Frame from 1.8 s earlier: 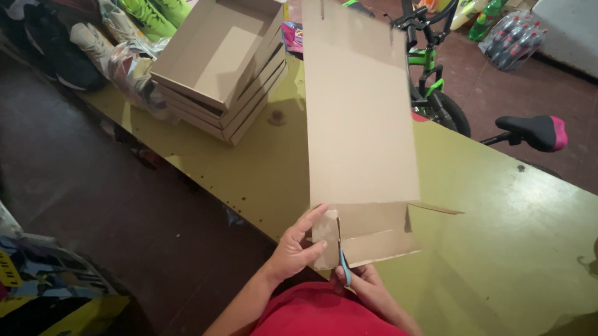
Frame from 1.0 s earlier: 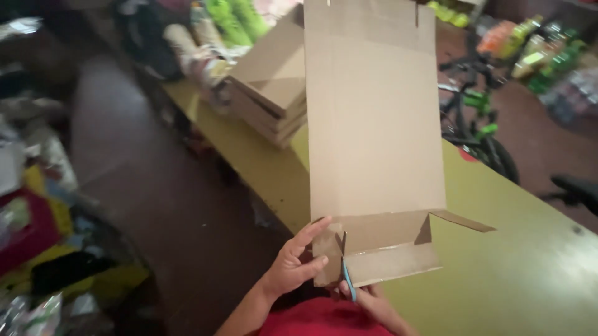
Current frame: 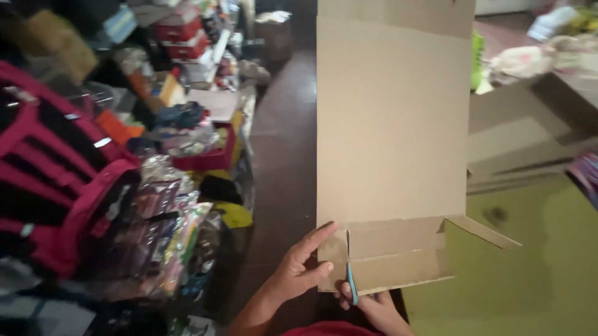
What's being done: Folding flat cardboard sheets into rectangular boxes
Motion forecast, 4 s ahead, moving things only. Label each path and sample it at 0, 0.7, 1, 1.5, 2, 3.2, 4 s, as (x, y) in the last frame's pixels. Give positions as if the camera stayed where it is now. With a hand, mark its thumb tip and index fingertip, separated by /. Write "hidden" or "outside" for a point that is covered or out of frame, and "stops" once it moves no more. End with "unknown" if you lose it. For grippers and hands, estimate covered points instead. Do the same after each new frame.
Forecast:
cardboard sheet folded into a box: (392, 135) (288, 144) (293, 152) (266, 138) (284, 139) (289, 178) (304, 225)
blue-handled scissors: (350, 275) (307, 285) (319, 289) hidden hidden (479, 325) (479, 325)
left hand: (330, 264)/(334, 227) (279, 269)/(275, 242) (287, 266)/(284, 236) (255, 246)/(247, 215) (264, 247)/(259, 215) (236, 275)/(244, 242) (244, 275)/(262, 254)
right hand: (343, 287)/(343, 289) (313, 299)/(305, 299) (319, 308)/(316, 307) unknown

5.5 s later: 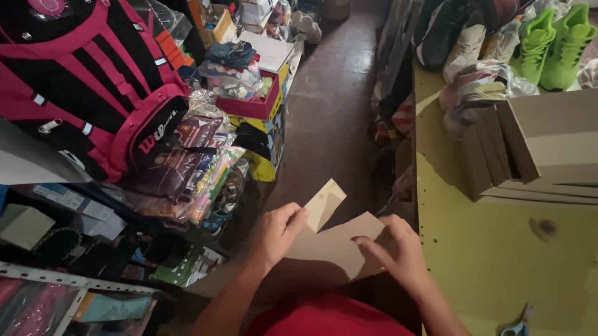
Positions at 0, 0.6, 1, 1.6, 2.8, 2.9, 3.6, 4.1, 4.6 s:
cardboard sheet folded into a box: (322, 250) (325, 236) (352, 220) (458, 263) (478, 272) (480, 273) (473, 278) (470, 279) (460, 295)
blue-handled scissors: (517, 325) (517, 325) (517, 325) outside outside stops
left hand: (306, 212)/(294, 226) (296, 218)/(295, 221) (322, 224)/(322, 219) (436, 296)/(444, 300) (432, 283)/(443, 253) (445, 275)/(451, 240) (459, 242)/(476, 246) (465, 246)/(478, 246) (435, 237)/(446, 234)
right hand: (358, 244)/(372, 228) (396, 222)/(407, 219) (455, 237)/(483, 219) outside (476, 310)/(488, 292) (473, 320)/(490, 301) (457, 305)/(456, 302) (561, 326)/(596, 309) outside

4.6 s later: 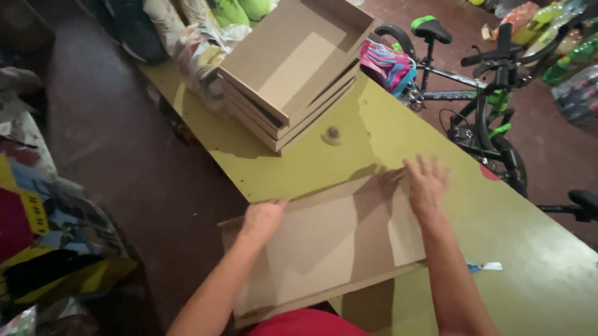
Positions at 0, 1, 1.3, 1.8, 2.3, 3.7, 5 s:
cardboard sheet folded into a box: (327, 243) (382, 210) (385, 210) (381, 211) stops
left hand: (281, 213)/(285, 204) (303, 248)/(308, 225) (303, 254)/(311, 230) (299, 258)/(310, 235) (300, 262)/(307, 238) (322, 247)/(319, 247) (343, 256)/(332, 253)
right hand: (409, 183)/(405, 166) (396, 272)/(384, 258) (342, 303)/(349, 266) (351, 293)/(345, 269) (371, 246)/(361, 238) (350, 301)/(340, 285) (407, 313)/(402, 297)

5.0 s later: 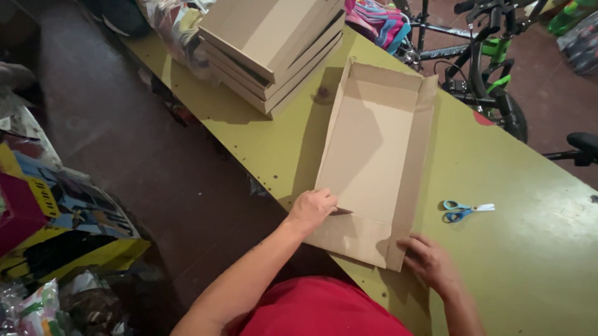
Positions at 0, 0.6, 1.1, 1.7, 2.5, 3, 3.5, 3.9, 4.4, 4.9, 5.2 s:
cardboard sheet folded into a box: (372, 161) (372, 160) (371, 160) (373, 159) (372, 158) (373, 158) (368, 152) (369, 152) (370, 139) stops
left hand: (339, 209)/(328, 207) (338, 209)/(326, 209) (338, 209)/(326, 208) (337, 214)/(332, 210) (336, 214)/(333, 210) (337, 214)/(333, 210) (335, 212)/(334, 206) (340, 209)/(337, 210) (361, 206)/(354, 198) (360, 197)/(354, 197) (364, 203)/(354, 199)
right hand: (404, 257)/(399, 244) (400, 259)/(399, 244) (403, 249)/(401, 244) (408, 246)/(404, 237) (402, 246)/(390, 245) (393, 233)/(390, 233) (376, 223)/(380, 221) (378, 221)/(379, 221) (381, 207)/(379, 205) (371, 210)/(370, 198) (353, 248)/(357, 231)

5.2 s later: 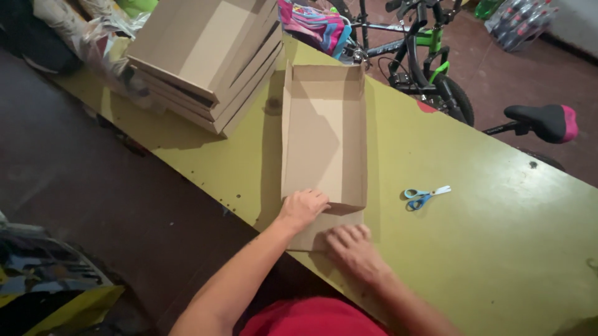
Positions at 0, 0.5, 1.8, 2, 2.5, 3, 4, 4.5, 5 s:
cardboard sheet folded into a box: (324, 142) (323, 140) (319, 136) (319, 133) (322, 135) (321, 141) (305, 150) (353, 179) (335, 177)
blue-handled scissors: (424, 196) (424, 196) (424, 196) (424, 196) (424, 196) (424, 196) (425, 193) (511, 236) (511, 236)
left hand: (330, 206)/(320, 204) (327, 199)/(325, 200) (317, 206)/(312, 208) (314, 202)/(313, 205) (314, 201)/(314, 206) (292, 203)/(290, 206) (284, 235)/(282, 233) (255, 209)/(268, 195) (319, 239)/(331, 226)
right hand: (325, 254)/(327, 236) (337, 216)/(331, 212) (324, 191)/(326, 188) (332, 216)/(327, 202) (338, 205)/(335, 206) (352, 208)/(348, 211) (387, 210)/(393, 190) (418, 231)/(425, 214) (331, 266)/(341, 258)

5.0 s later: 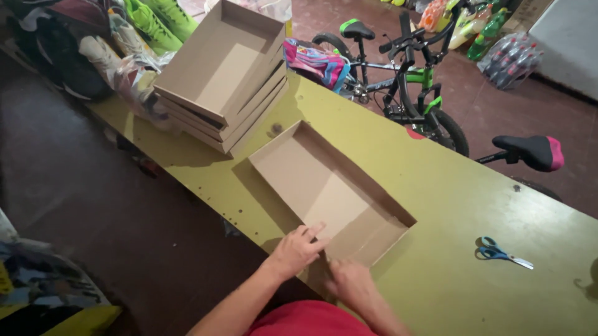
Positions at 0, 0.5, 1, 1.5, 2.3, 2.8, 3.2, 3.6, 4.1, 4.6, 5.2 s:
cardboard sheet folded into a box: (332, 194) (319, 193) (316, 191) (313, 189) (315, 182) (312, 179) stops
left hand: (315, 250)/(327, 238) (293, 254)/(299, 252) (293, 254)/(288, 255) (309, 242)/(302, 236) (304, 250)/(297, 227) (303, 250)/(297, 226) (312, 234)/(306, 228) (321, 232)/(319, 225) (328, 226)/(319, 227) (328, 226)/(322, 224) (321, 226)/(325, 223)
right hand: (327, 280)/(337, 272) (337, 270)/(334, 253) (330, 271)/(329, 251) (351, 256)/(343, 245) (373, 238)/(366, 232) (353, 226)/(352, 224) (345, 221)/(348, 221) (345, 223)/(348, 223) (340, 247)/(343, 220) (339, 238)/(338, 235) (331, 211)/(335, 211)

